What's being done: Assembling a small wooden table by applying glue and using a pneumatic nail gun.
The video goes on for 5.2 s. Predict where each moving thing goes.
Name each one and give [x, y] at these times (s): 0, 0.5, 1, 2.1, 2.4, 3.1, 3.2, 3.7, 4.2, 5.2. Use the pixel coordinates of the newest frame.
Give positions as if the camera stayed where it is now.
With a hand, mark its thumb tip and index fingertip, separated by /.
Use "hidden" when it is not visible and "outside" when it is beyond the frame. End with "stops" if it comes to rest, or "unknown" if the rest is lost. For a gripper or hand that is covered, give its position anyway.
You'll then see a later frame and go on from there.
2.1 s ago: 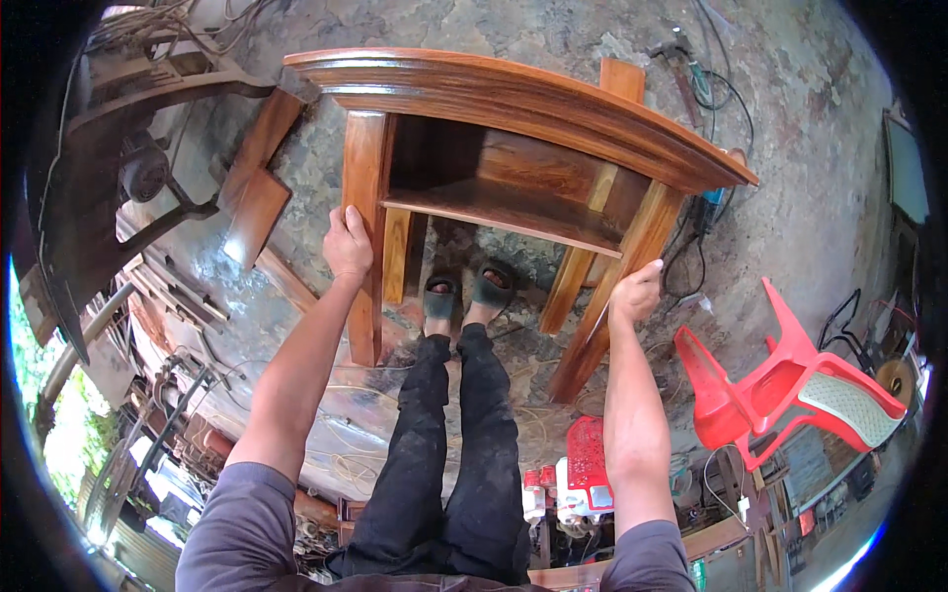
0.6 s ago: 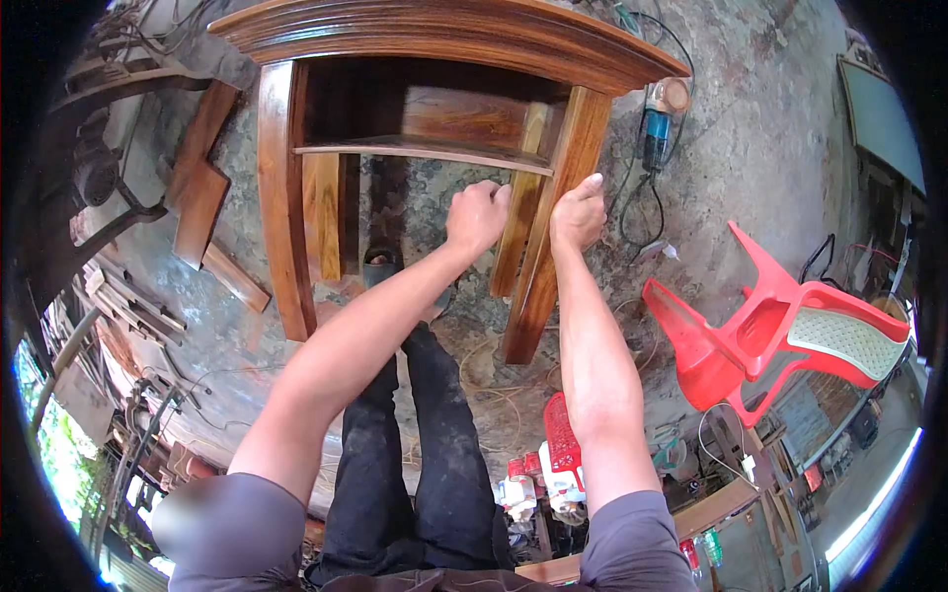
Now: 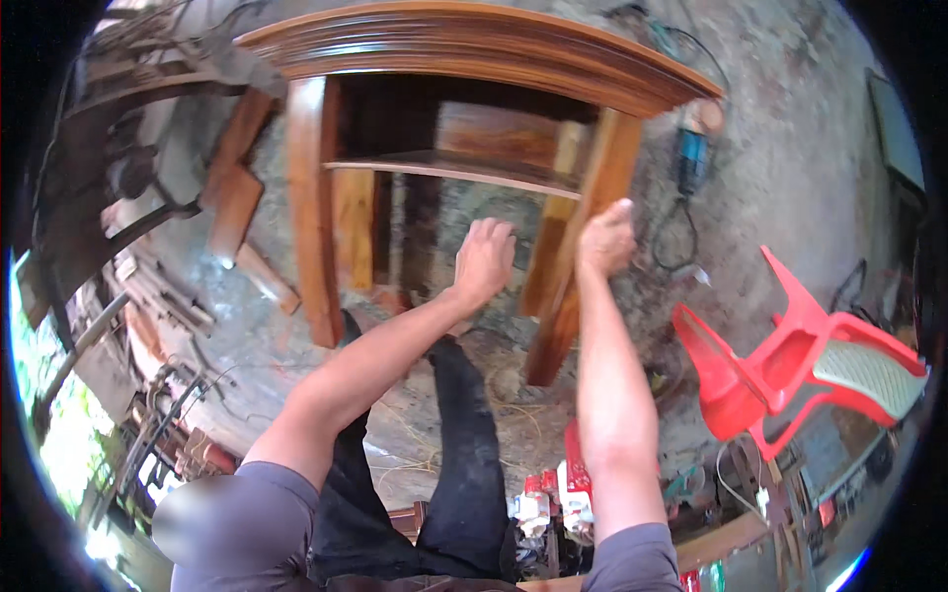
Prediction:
small varnished wooden table: [456, 155] [457, 147] [446, 157] [423, 138] [435, 145] [468, 149] [458, 154] [457, 160] [454, 170] [429, 161]
left hand: [512, 235]/[509, 219] [422, 174]/[420, 164] [336, 168]/[340, 133] [338, 211]/[301, 186] [334, 220]/[298, 193] [341, 174]/[337, 156] [352, 168]/[348, 151] [296, 155]/[300, 147] [322, 190]/[296, 163] [301, 279]/[277, 225]
right hand: [625, 199]/[612, 217] [639, 199]/[635, 213] [624, 187]/[643, 189] [407, 123]/[428, 122] [402, 125]/[422, 127] [562, 173]/[570, 156] [608, 217]/[630, 213] [602, 231]/[615, 244] [603, 229]/[612, 241] [629, 245]/[605, 231]

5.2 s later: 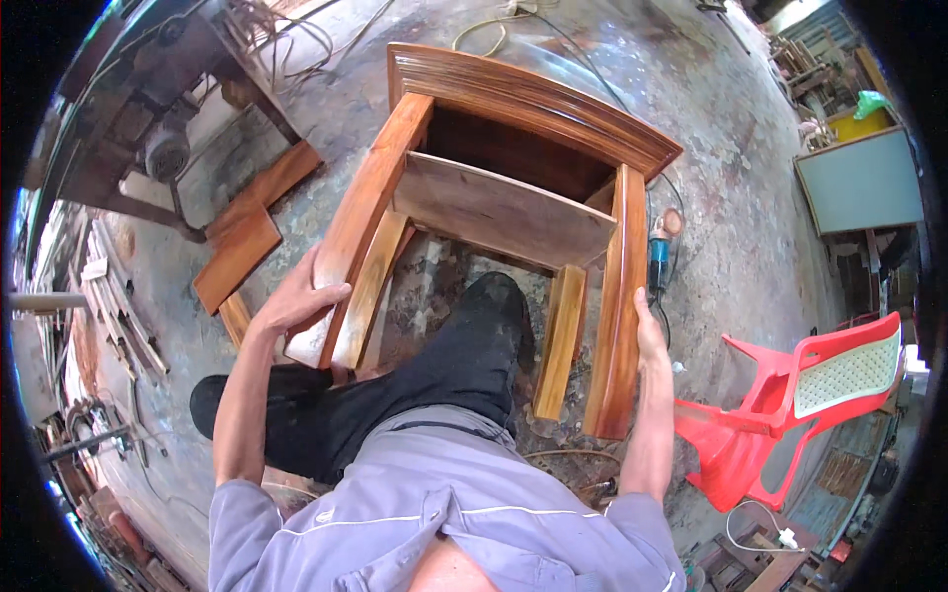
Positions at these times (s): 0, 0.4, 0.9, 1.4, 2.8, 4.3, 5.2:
small varnished wooden table: [501, 207] [502, 208] [497, 220] [501, 208] [498, 211] [470, 190] [503, 200]
left hand: [348, 288]/[327, 241] [338, 265]/[330, 228] [278, 218]/[284, 194] [215, 192]/[257, 153] outside [305, 58]/[313, 38] [321, 101]/[328, 89]
right hand: [639, 290]/[612, 297] [646, 289]/[626, 292] [675, 289]/[651, 284] [701, 252]/[668, 228] [664, 201]/[674, 163] [537, 479]/[539, 487] [549, 462]/[551, 476]

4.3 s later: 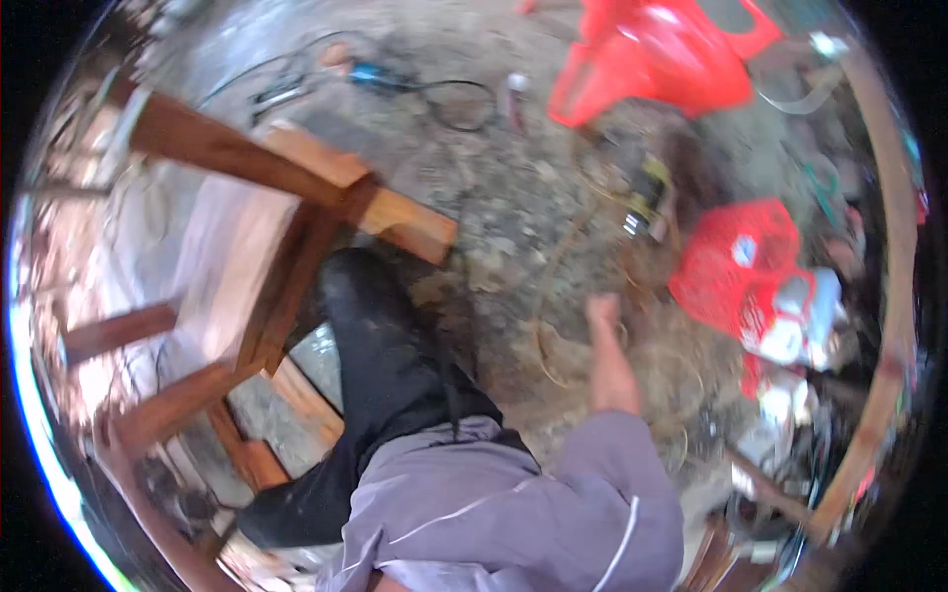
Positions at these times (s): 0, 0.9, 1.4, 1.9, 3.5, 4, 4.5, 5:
small varnished wooden table: [244, 274] [239, 258] [237, 261] [215, 282] stops
green pneumatic nail gun: [647, 195] [647, 195] [602, 231] [432, 277] [211, 369] [209, 372] stops
left hand: [107, 418]/[100, 407] [118, 428]/[115, 419] [122, 422]/[120, 416] [143, 429]/[129, 423] [216, 364]/[229, 354] [222, 362]/[228, 347] stops
right hand: [590, 295]/[604, 295] [576, 272]/[599, 275] [575, 236]/[593, 245] [457, 295]/[456, 281] [183, 333]/[196, 352] [180, 338]/[194, 360] stops

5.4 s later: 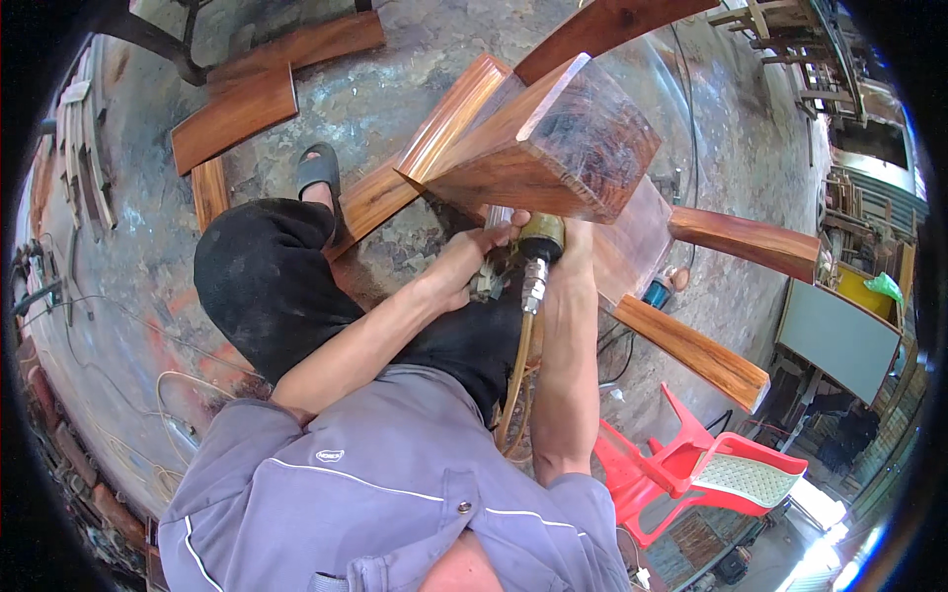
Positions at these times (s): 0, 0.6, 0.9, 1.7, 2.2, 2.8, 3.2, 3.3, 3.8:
small varnished wooden table: [578, 200] [578, 200] [578, 200] [578, 200] [549, 194] [547, 187] [553, 184] [554, 183] [547, 190]
green pneumatic nail gun: [529, 234] [581, 321] [536, 377] [532, 384] hidden hidden hidden hidden hidden
left hand: [512, 223]/[528, 233] [473, 261]/[472, 258] [475, 265]/[472, 257] [441, 264]/[429, 254] [491, 220]/[477, 234] [477, 239]/[465, 253] [481, 232]/[457, 232] [483, 232]/[458, 228] [486, 223]/[461, 220]
right hand: [577, 175]/[531, 185] [574, 328]/[577, 324] [532, 368]/[537, 379] [518, 337]/[514, 347] [548, 156]/[534, 159] [602, 198]/[580, 212] [611, 194]/[591, 214] [609, 193]/[590, 214] [527, 121]/[517, 147]

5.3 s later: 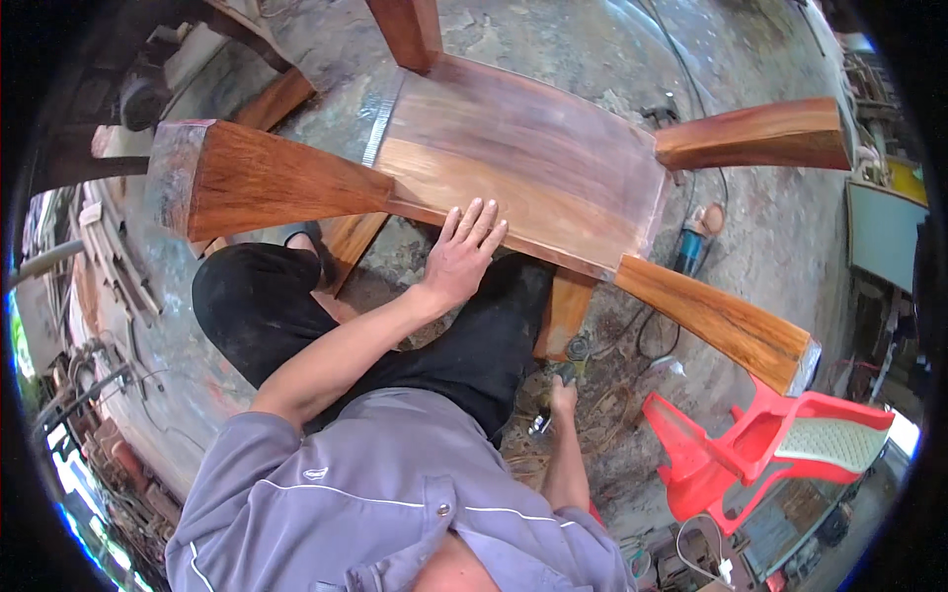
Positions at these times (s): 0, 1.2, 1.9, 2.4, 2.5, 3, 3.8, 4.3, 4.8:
green pneumatic nail gun: [563, 377] [653, 269] [654, 254] [652, 256] [652, 255] [654, 250] [632, 243] stops
left hand: [485, 256]/[501, 222] [628, 311]/[632, 324] [641, 300]/[642, 316] [642, 305]/[648, 316] [642, 307]/[648, 318] [639, 297]/[647, 312] [617, 290]/[627, 305] stops
right hand: [551, 375]/[559, 380] [654, 289]/[675, 275] [647, 258]/[681, 241] [632, 266]/[681, 243] [634, 267]/[682, 244] [640, 258]/[678, 238] [627, 239]/[636, 238] [626, 240]/[627, 235] [625, 238]/[629, 232]

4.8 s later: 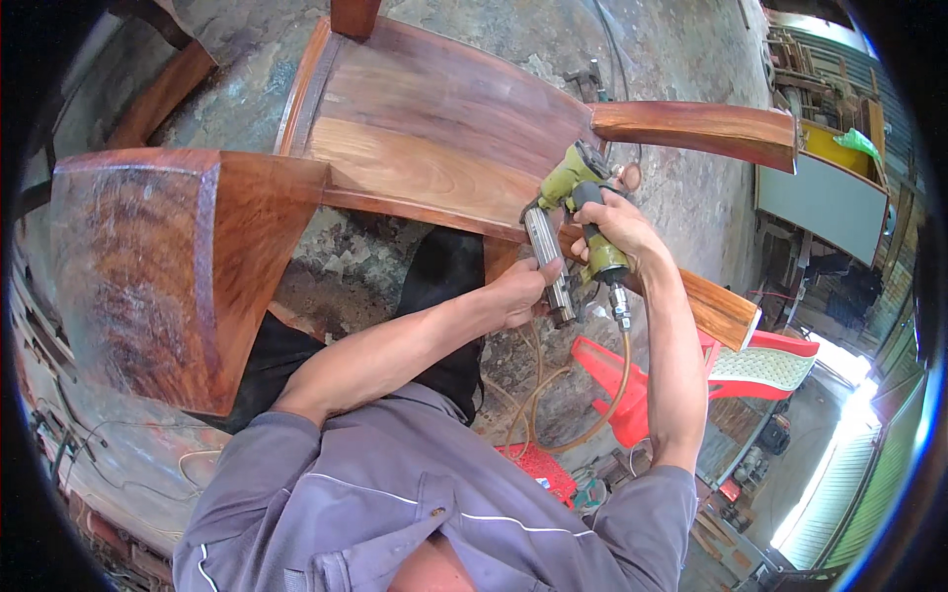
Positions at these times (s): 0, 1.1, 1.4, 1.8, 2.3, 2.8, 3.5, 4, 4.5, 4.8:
green pneumatic nail gun: [572, 213] [548, 200] [547, 202] [545, 199] [541, 198] [508, 189] [503, 191] [500, 213] [513, 224] [516, 231]
left hand: [560, 260]/[567, 267] [530, 249]/[547, 255] [528, 250]/[546, 254] [527, 246]/[546, 252] [522, 245]/[543, 254] [484, 237]/[511, 241] [477, 236]/[505, 241] [456, 221]/[477, 234] [447, 227]/[469, 241] [445, 226]/[468, 240]
right hand: [579, 216]/[578, 207] [576, 170]/[542, 198] [576, 176]/[545, 202] [572, 172]/[544, 195] [569, 168]/[535, 194] [533, 159]/[502, 190] [527, 157]/[489, 185] [498, 140]/[462, 171] [499, 133]/[468, 161] [496, 133]/[465, 164]

